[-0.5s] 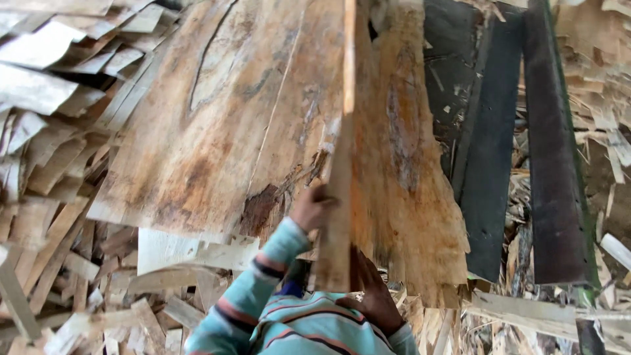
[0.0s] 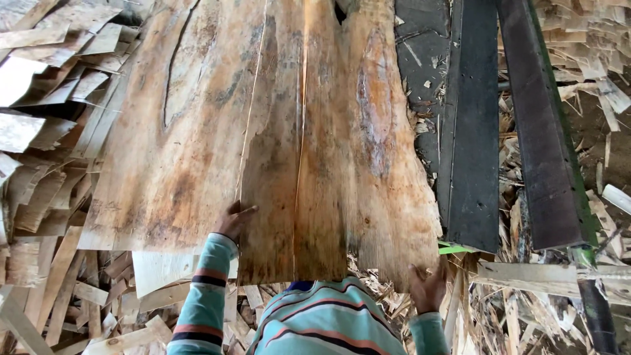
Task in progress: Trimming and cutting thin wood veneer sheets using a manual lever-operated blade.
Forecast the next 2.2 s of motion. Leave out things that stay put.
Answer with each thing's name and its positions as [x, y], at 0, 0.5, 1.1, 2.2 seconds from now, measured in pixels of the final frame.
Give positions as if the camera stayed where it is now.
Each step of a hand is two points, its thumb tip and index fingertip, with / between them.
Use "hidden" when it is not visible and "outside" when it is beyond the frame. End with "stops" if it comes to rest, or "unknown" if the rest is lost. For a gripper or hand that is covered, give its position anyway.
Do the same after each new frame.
ragged wood veneer sheet with oval knot: [333, 148] [336, 149] [341, 140] [406, 185]
left hand: [256, 209]/[251, 204] [257, 208]/[260, 200] [251, 186]/[255, 182] [345, 296]/[360, 309]
right hand: [411, 264]/[440, 253] [428, 255]/[426, 251] [433, 242]/[431, 244] [474, 326]/[471, 313]

